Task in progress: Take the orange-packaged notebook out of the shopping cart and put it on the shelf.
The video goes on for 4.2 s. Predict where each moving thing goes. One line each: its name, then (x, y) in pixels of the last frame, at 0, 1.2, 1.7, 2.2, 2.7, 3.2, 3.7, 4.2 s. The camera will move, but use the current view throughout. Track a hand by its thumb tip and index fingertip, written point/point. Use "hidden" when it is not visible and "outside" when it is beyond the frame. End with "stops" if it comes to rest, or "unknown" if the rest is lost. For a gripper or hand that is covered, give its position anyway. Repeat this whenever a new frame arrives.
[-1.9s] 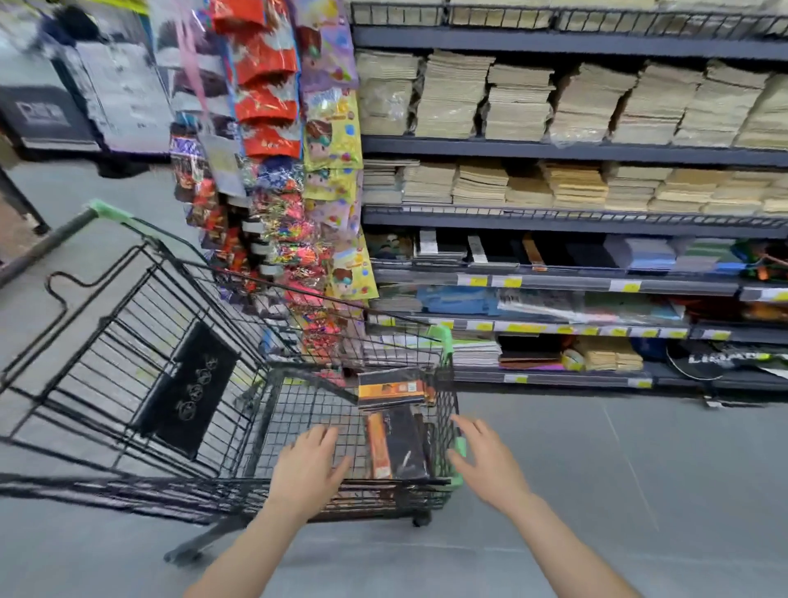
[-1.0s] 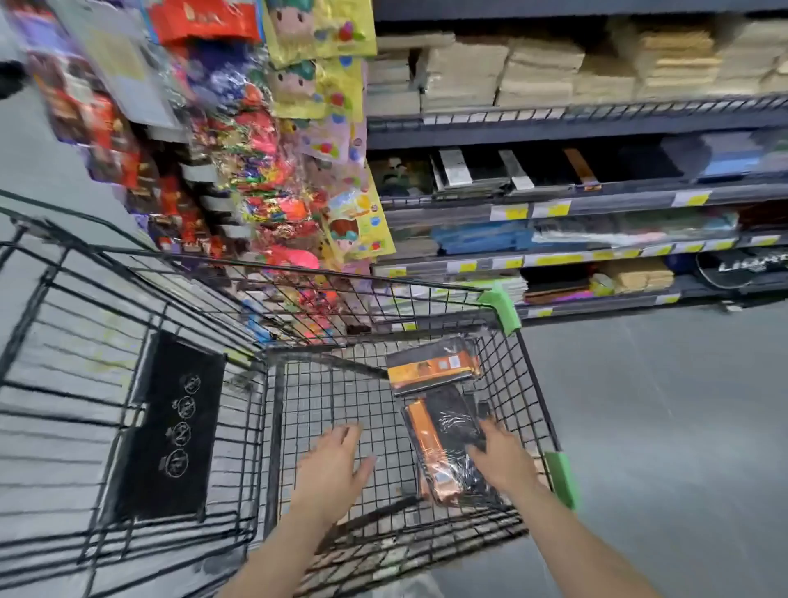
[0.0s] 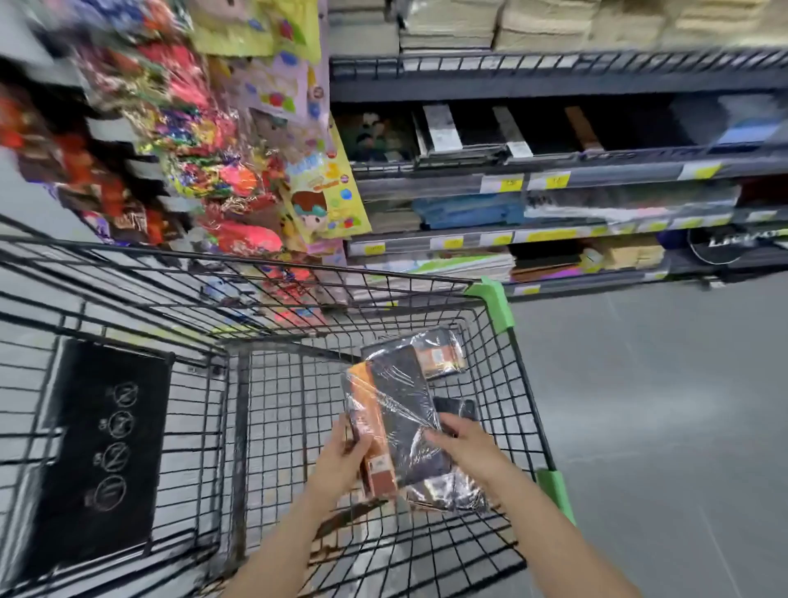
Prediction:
large black notebook with orange band: (395, 419) (303, 412) (347, 478) (556, 517) outside outside (738, 215) (669, 176)
small black notebook with orange band: (428, 353) (406, 365) (517, 481) outside outside outside outside (771, 129)
left hand: (371, 434)/(355, 406) (281, 429)/(259, 397) (311, 527)/(279, 460) (555, 574)/(497, 482) outside outside/(779, 326) (746, 210)/(712, 183) (686, 172)/(650, 157)
right hand: (421, 431)/(421, 413) (427, 413)/(430, 344) (541, 585)/(577, 465) outside outside outside outside (774, 157)/(780, 145)

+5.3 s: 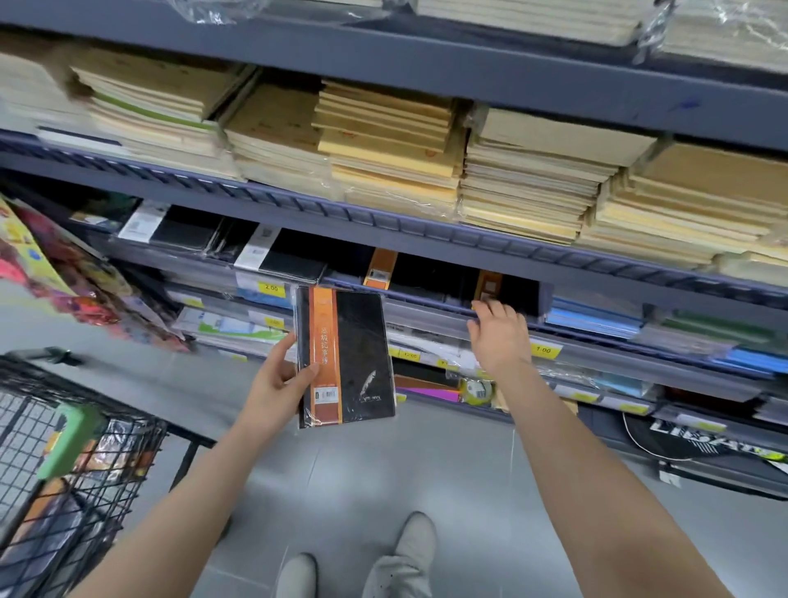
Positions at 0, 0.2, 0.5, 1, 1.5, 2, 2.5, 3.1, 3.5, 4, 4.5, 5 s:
large black notebook with orange band: (346, 355) (345, 356) (361, 351) (371, 343) (398, 287) (399, 283) (407, 267) stops
left hand: (315, 364)/(299, 332) (315, 365)/(299, 334) (324, 358)/(314, 325) (326, 341)/(323, 310) (293, 311)/(294, 261) (291, 317)/(296, 264) (250, 363)/(254, 299) outside outside outside outside outside
right hand: (472, 316)/(477, 298) (470, 320)/(477, 298) (441, 358)/(451, 335) (412, 417)/(421, 378) (426, 322)/(437, 302) (425, 296)/(445, 283) (392, 388)/(427, 335) outside outside outside outside outside

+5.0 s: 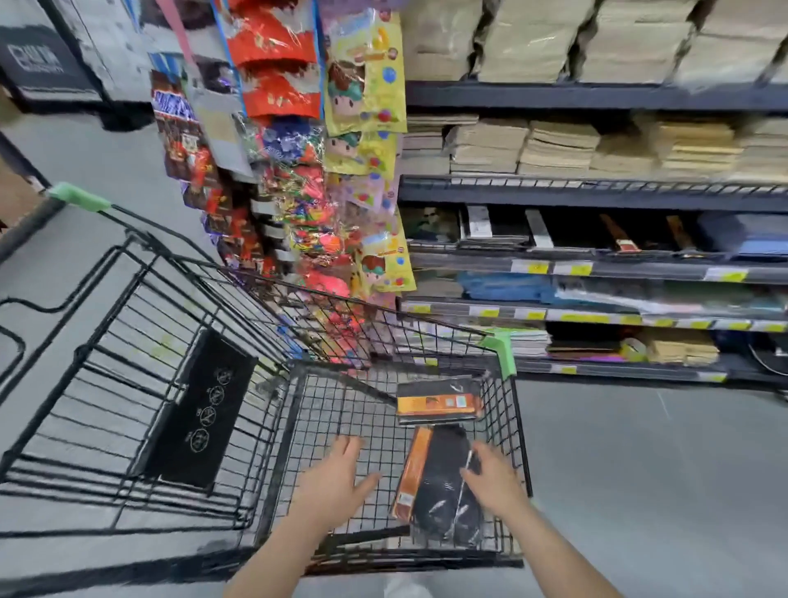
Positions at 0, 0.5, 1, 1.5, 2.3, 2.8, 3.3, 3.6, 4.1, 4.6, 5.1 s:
large black notebook with orange band: (437, 480) (436, 471) (393, 451) (350, 432) (366, 408) (504, 403) (769, 444) (778, 403) (721, 296) (668, 268) (657, 264)
small black notebook with orange band: (438, 401) (438, 401) (438, 401) (431, 395) (471, 390) (672, 437) outside outside outside (774, 253) (717, 237)
left hand: (382, 465)/(367, 433) (417, 467)/(410, 438) (381, 442)/(377, 408) (337, 428)/(334, 405) (348, 406)/(345, 380) (484, 396)/(478, 356) (745, 427)/(724, 385) (753, 387)/(744, 353) (710, 285)/(692, 266) (659, 261)/(639, 248) (650, 259)/(630, 246)
right hand: (460, 467)/(468, 438) (450, 466)/(465, 455) (435, 444)/(438, 425) (460, 408)/(434, 370) (476, 444)/(511, 385) (676, 510)/(731, 467) outside outside outside (775, 275)/(784, 283) (709, 243)/(734, 240)

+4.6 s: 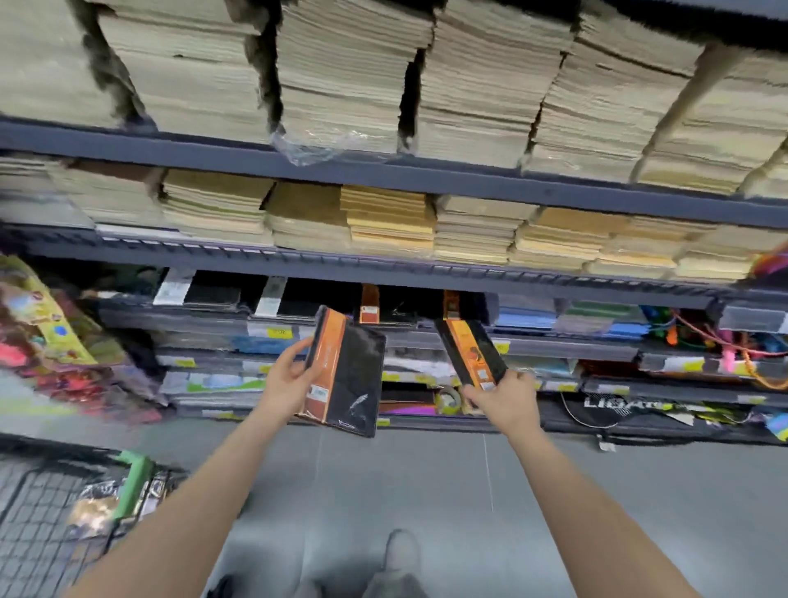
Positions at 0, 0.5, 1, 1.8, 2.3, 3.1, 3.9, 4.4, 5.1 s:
large black notebook with orange band: (343, 371) (364, 353) (367, 350) (413, 334) (390, 307) (392, 299) stops
small black notebook with orange band: (472, 353) (461, 312) (460, 307) (453, 301) stops
left hand: (322, 366)/(314, 342) (343, 351)/(332, 329) (347, 349)/(336, 328) (389, 330)/(377, 316) (324, 343)/(316, 308) (322, 334)/(310, 302) outside/(179, 533) outside outside
right hand: (457, 385)/(492, 383) (450, 318)/(487, 311) (451, 341)/(453, 309) (443, 374)/(438, 352) (417, 315)/(424, 304) (420, 329)/(434, 314) outside/(367, 537) outside outside

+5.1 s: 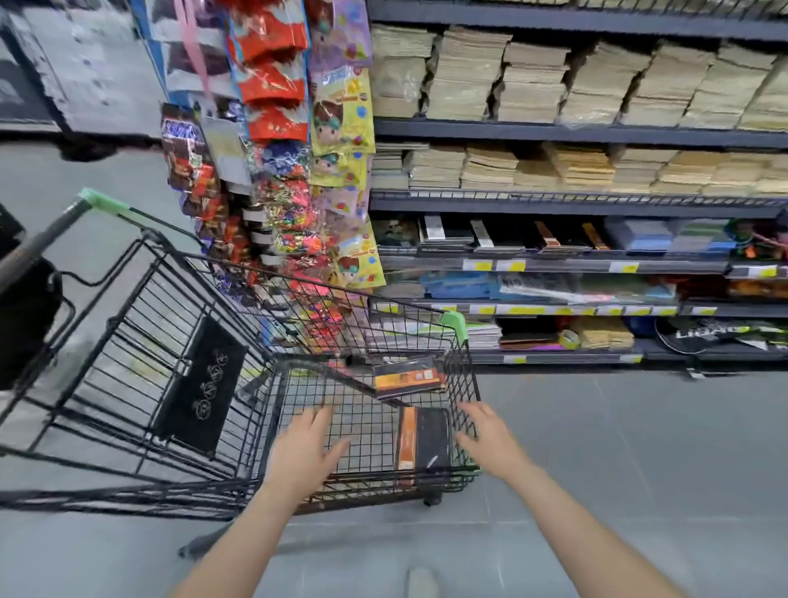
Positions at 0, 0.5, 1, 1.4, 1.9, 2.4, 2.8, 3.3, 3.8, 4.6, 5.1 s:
large black notebook with orange band: (424, 441) (424, 441) (424, 441) (416, 440) (350, 397) (330, 416) (335, 393) (365, 380) (466, 398) (658, 417) (622, 314)
small black notebook with orange band: (409, 377) (409, 377) (409, 377) (409, 377) (409, 377) (402, 376) (406, 364) (463, 374) (617, 418) outside (759, 330)
left hand: (351, 429)/(333, 400) (351, 391)/(340, 375) (404, 418)/(393, 401) (401, 422)/(397, 397) (333, 382)/(329, 358) (316, 400)/(308, 378) (318, 378)/(310, 357) (346, 370)/(338, 332) (455, 383)/(446, 347) (663, 403)/(646, 365) (623, 298)/(612, 274)
right hand: (454, 429)/(457, 399) (423, 409)/(430, 387) (426, 421)/(442, 409) (423, 420)/(436, 407) (407, 378)/(407, 353) (417, 397)/(408, 361) (407, 391)/(428, 352) (465, 422)/(499, 375) (618, 469)/(657, 435) outside (760, 359)/(780, 351)

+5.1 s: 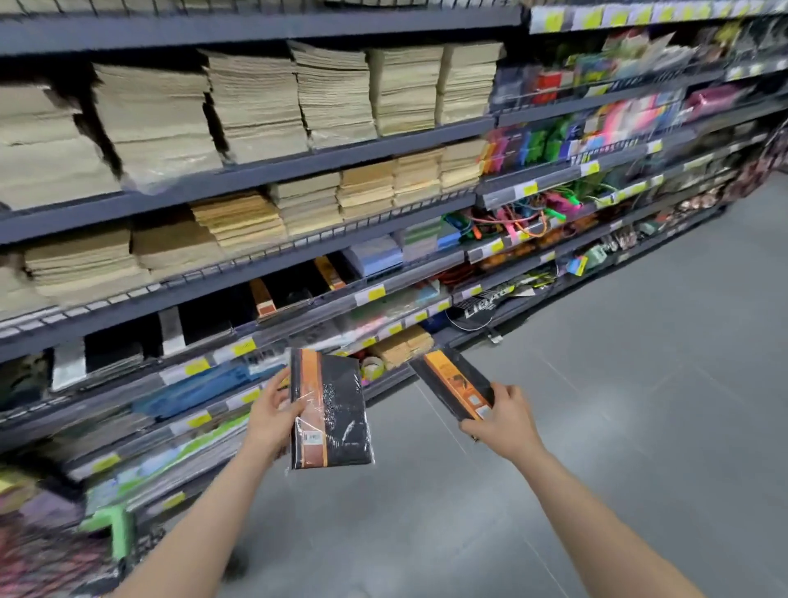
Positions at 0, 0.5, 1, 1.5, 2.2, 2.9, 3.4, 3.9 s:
large black notebook with orange band: (330, 408) (291, 331) (287, 318) (279, 319) (292, 305) (306, 295) (281, 279) (284, 283)
small black notebook with orange band: (456, 383) (379, 287) (346, 271) (340, 271) (331, 269) stops
left hand: (307, 404)/(292, 369) (271, 339)/(244, 322) (266, 333)/(242, 320) (259, 334)/(237, 319) (273, 319)/(252, 304) (288, 311)/(270, 311) (264, 299)/(253, 296) (266, 306)/(254, 306)
right hand: (462, 425)/(484, 393) (387, 308)/(399, 301) (340, 285)/(360, 272) (345, 303)/(341, 287) (335, 294)/(335, 288) (346, 316)/(342, 304) (309, 284)/(310, 273) (306, 289)/(305, 277)

